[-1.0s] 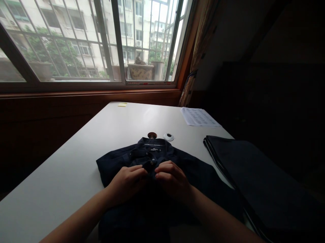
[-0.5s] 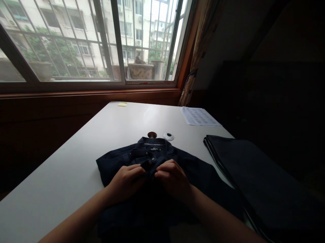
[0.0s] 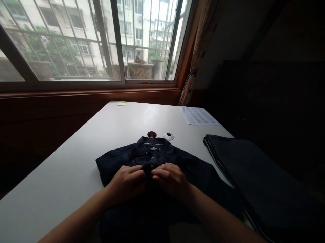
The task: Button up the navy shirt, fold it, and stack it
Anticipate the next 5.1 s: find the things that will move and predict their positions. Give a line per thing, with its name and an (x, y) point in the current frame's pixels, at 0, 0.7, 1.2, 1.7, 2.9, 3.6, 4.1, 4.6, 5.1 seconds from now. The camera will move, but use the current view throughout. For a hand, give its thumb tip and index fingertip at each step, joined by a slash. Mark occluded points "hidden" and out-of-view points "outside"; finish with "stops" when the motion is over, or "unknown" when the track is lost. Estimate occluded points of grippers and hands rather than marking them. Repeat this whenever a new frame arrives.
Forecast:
navy button-up shirt: (148, 192) (148, 193) (148, 193) (148, 194) (144, 193) (144, 192) (133, 185) (135, 186) (149, 188)
left hand: (143, 180)/(140, 184) (145, 181)/(138, 185) (147, 182)/(141, 182) (144, 181)/(146, 182) (133, 166)/(132, 165) (131, 162)/(131, 161) unknown
right hand: (155, 179)/(153, 175) (157, 180)/(154, 180) (159, 181)/(155, 182) (159, 179)/(154, 181) (165, 174)/(159, 174) (159, 172)/(153, 169) (176, 150)/(172, 148) (178, 153)/(173, 150) (168, 160)/(165, 162)

